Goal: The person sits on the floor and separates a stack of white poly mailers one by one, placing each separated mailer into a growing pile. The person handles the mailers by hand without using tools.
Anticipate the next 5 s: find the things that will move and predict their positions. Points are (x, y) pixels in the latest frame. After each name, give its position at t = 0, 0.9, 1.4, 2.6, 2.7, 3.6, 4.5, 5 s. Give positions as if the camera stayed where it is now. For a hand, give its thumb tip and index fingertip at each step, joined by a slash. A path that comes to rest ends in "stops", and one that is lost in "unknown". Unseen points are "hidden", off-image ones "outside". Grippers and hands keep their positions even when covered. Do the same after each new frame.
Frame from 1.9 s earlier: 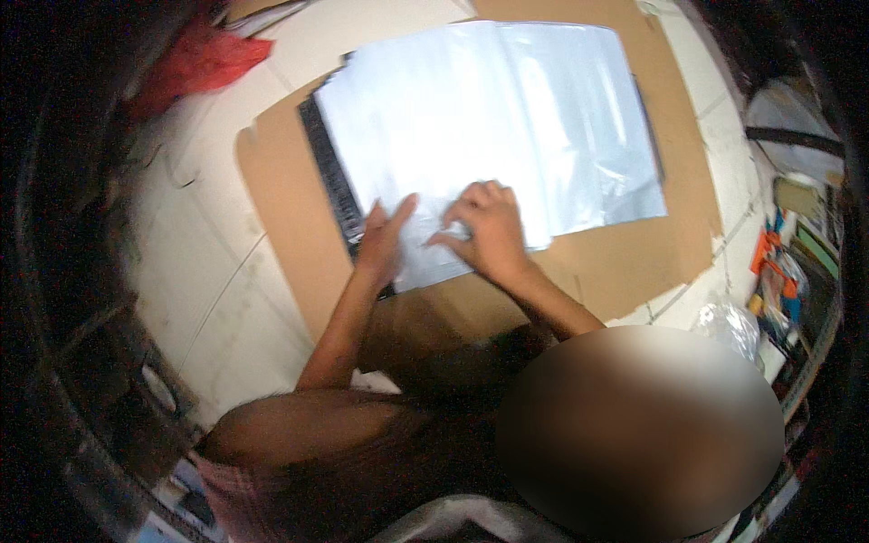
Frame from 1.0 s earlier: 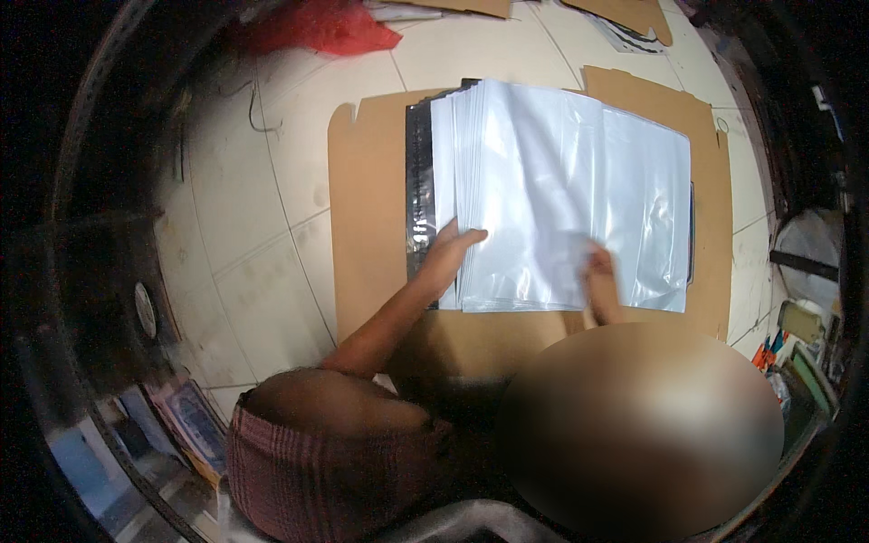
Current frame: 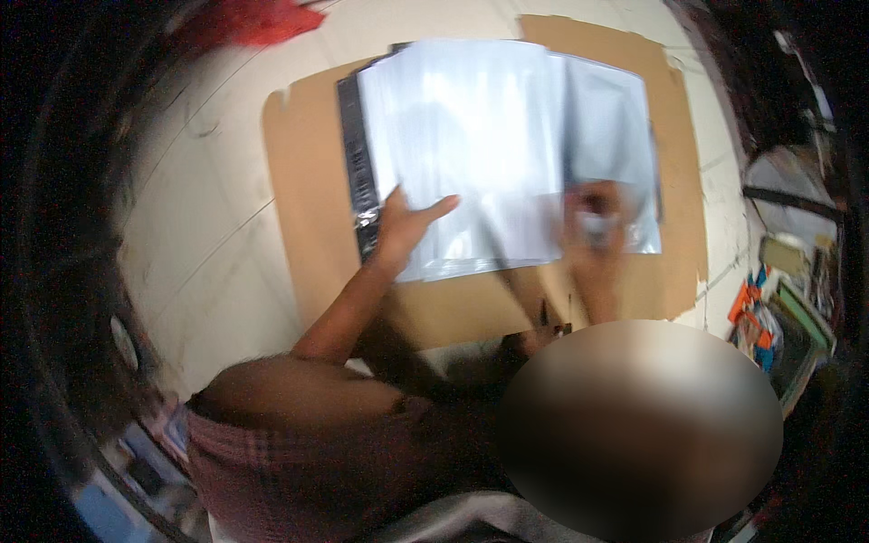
stack of white poly mailers: (468, 156) (485, 159) (488, 156) (523, 161) (499, 163) (513, 157) (513, 157) (519, 162)
left hand: (451, 202)/(429, 185) (430, 202)/(418, 188) (420, 199)/(417, 190) (550, 173)/(564, 144) (542, 174)/(553, 144) (509, 189)/(519, 161) (478, 256)/(477, 214) (404, 225)/(385, 193)
right hand: (568, 212)/(587, 196) (497, 224)/(520, 189) (618, 200)/(651, 196) (663, 191)/(677, 190) (603, 204)/(633, 188) (541, 228)/(555, 220) (695, 273)/(689, 266) (611, 172)/(649, 175)

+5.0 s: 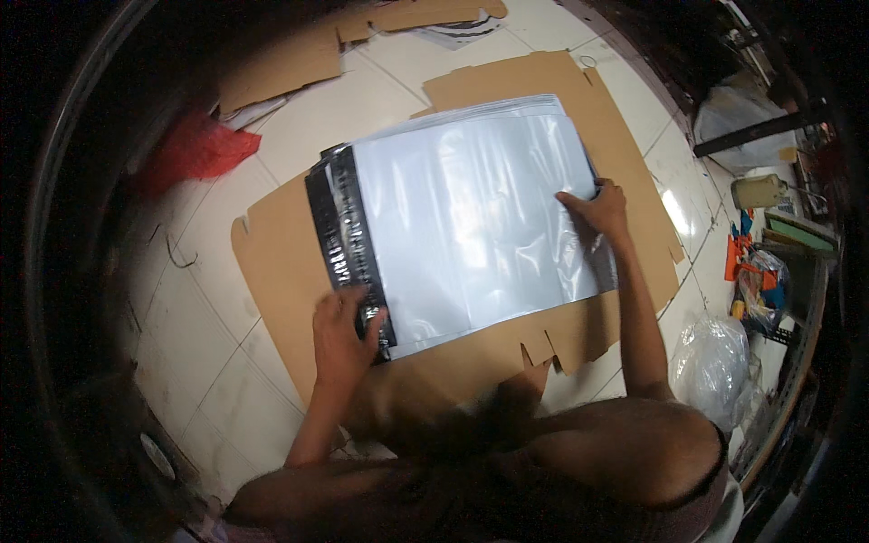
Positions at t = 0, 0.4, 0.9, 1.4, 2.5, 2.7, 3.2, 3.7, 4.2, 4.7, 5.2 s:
stack of white poly mailers: (464, 224) (460, 224) (469, 227) (435, 252) (435, 255) (436, 256) (442, 249) (450, 237) (395, 264) (401, 261) (415, 256)
left hand: (379, 311)/(356, 287) (369, 241)/(362, 241) (464, 322)/(478, 331) (469, 423)/(498, 413) (340, 217)/(319, 200) (333, 220)/(325, 218) (348, 289)/(344, 286) (370, 279)/(347, 275) (391, 250)/(409, 248) (381, 251)/(403, 247) (414, 264)/(412, 257)
right hand: (562, 197)/(600, 183) (565, 181)/(580, 172) (539, 132)/(545, 107) (344, 202)/(316, 186) (545, 283)/(554, 279) (545, 285)/(548, 282) (556, 212)/(562, 202) (553, 175)/(564, 146) (458, 304)/(460, 264) (466, 296)/(473, 284) (514, 293)/(530, 268)

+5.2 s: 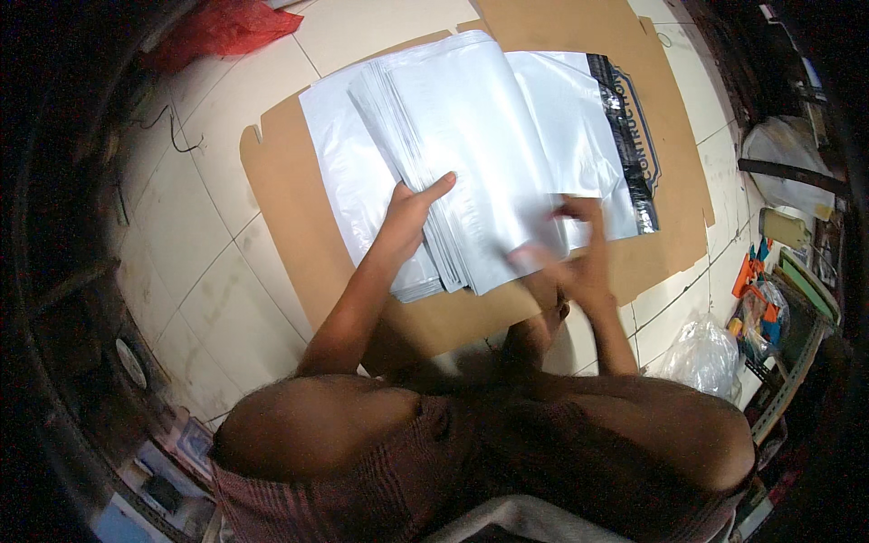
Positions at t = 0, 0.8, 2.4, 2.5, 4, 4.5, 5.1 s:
left hand: (452, 174)/(447, 169) (433, 155)/(445, 160) (460, 179)/(452, 177) (460, 178)/(452, 177) (458, 173)/(453, 173) (421, 152)/(437, 155) (431, 155)/(439, 169)
right hand: (555, 230)/(577, 210) (504, 246)/(517, 229) (639, 220)/(650, 210) (642, 226)/(661, 216) (618, 224)/(648, 209) (504, 239)/(513, 224) (503, 243)/(513, 223)

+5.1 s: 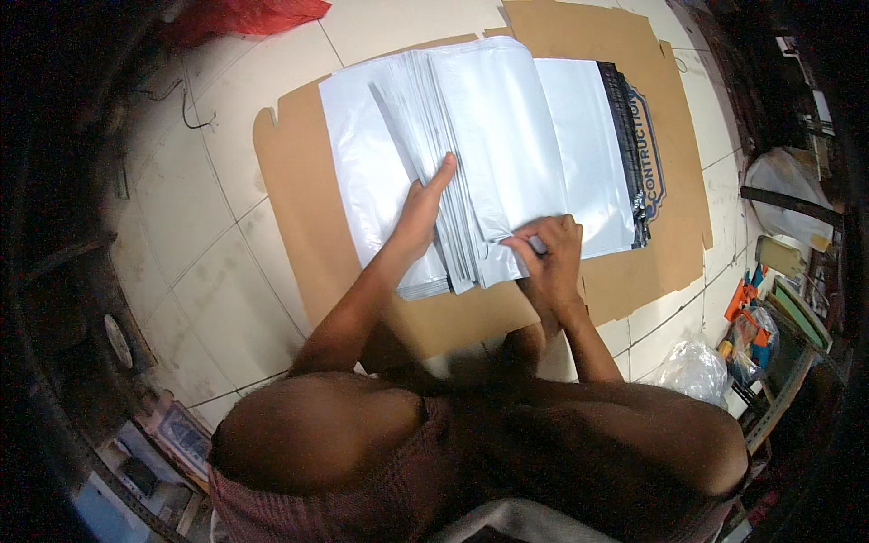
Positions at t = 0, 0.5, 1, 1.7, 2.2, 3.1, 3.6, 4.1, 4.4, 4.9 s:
left hand: (449, 155)/(453, 170) (478, 181)/(466, 177) (468, 171)/(461, 173) (475, 183)/(462, 177) (469, 166)/(462, 172) (463, 169)/(459, 170) (458, 168)/(455, 170) (471, 183)/(461, 178) (452, 163)/(453, 171) (477, 184)/(467, 176)
right hand: (511, 249)/(523, 230) (651, 243)/(665, 236) (586, 220)/(577, 207) (616, 219)/(594, 209) (507, 249)/(524, 225) (520, 238)/(526, 222) (515, 243)/(525, 227) (650, 241)/(664, 234) (520, 234)/(531, 232) (520, 243)/(534, 227)

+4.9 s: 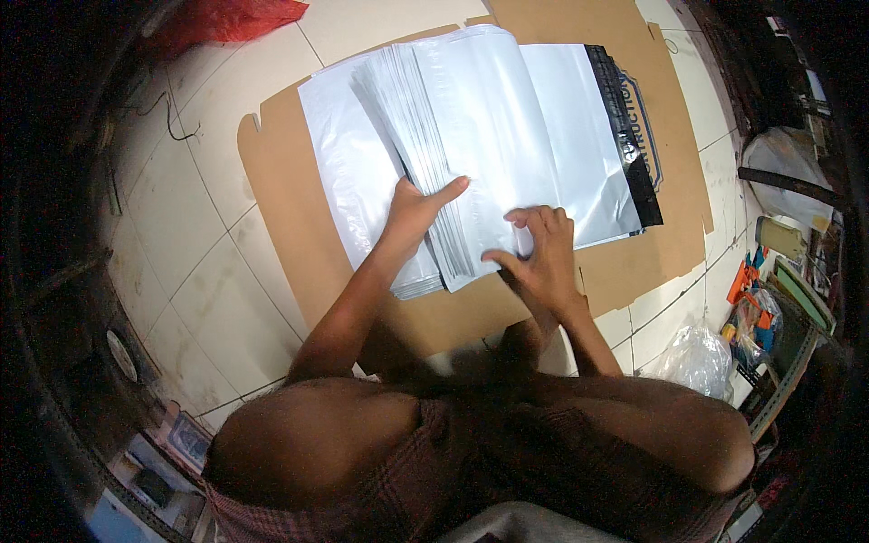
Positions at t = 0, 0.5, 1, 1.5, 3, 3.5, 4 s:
stack of white poly mailers: (459, 160) (464, 161) (467, 159) (459, 163) (463, 162) (460, 156) (476, 145)
left hand: (465, 179)/(455, 171) (464, 174)/(453, 171) (465, 176)/(452, 168) (455, 174)/(449, 170) (465, 179)/(451, 171) (463, 175)/(443, 171) (434, 177)/(420, 168)
right hand: (513, 237)/(526, 219) (594, 241)/(619, 229) (704, 245)/(691, 231) (629, 202)/(617, 199) (601, 236)/(625, 225) (648, 199)/(634, 191) (486, 237)/(505, 216)

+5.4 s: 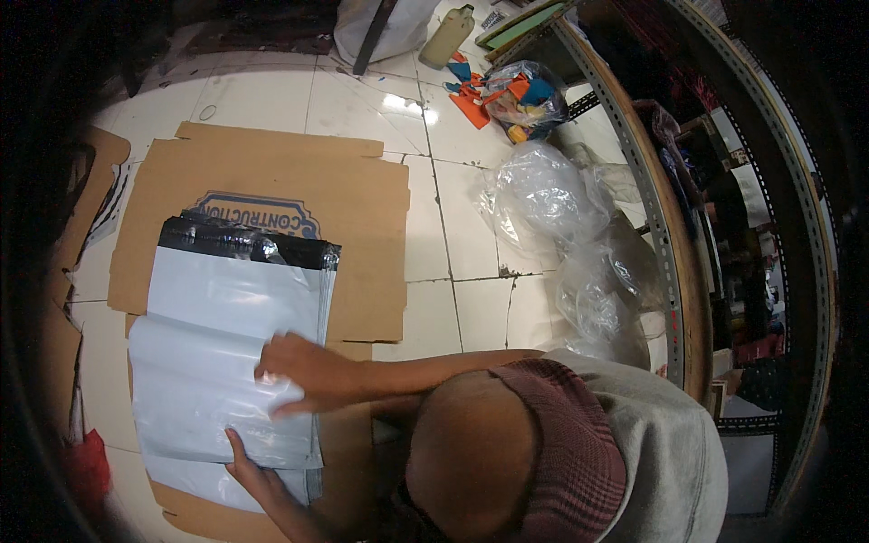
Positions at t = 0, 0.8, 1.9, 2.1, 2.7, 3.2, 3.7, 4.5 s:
stack of white poly mailers: (231, 377) (226, 381) (227, 393) (230, 380) (214, 401) stops
right hand: (282, 412)/(266, 380) (293, 426)/(280, 398) (274, 317)/(273, 326) (295, 291)/(298, 283) (327, 229)/(320, 230) (284, 401)/(280, 378) (319, 253)/(326, 238) (280, 401)/(274, 383)

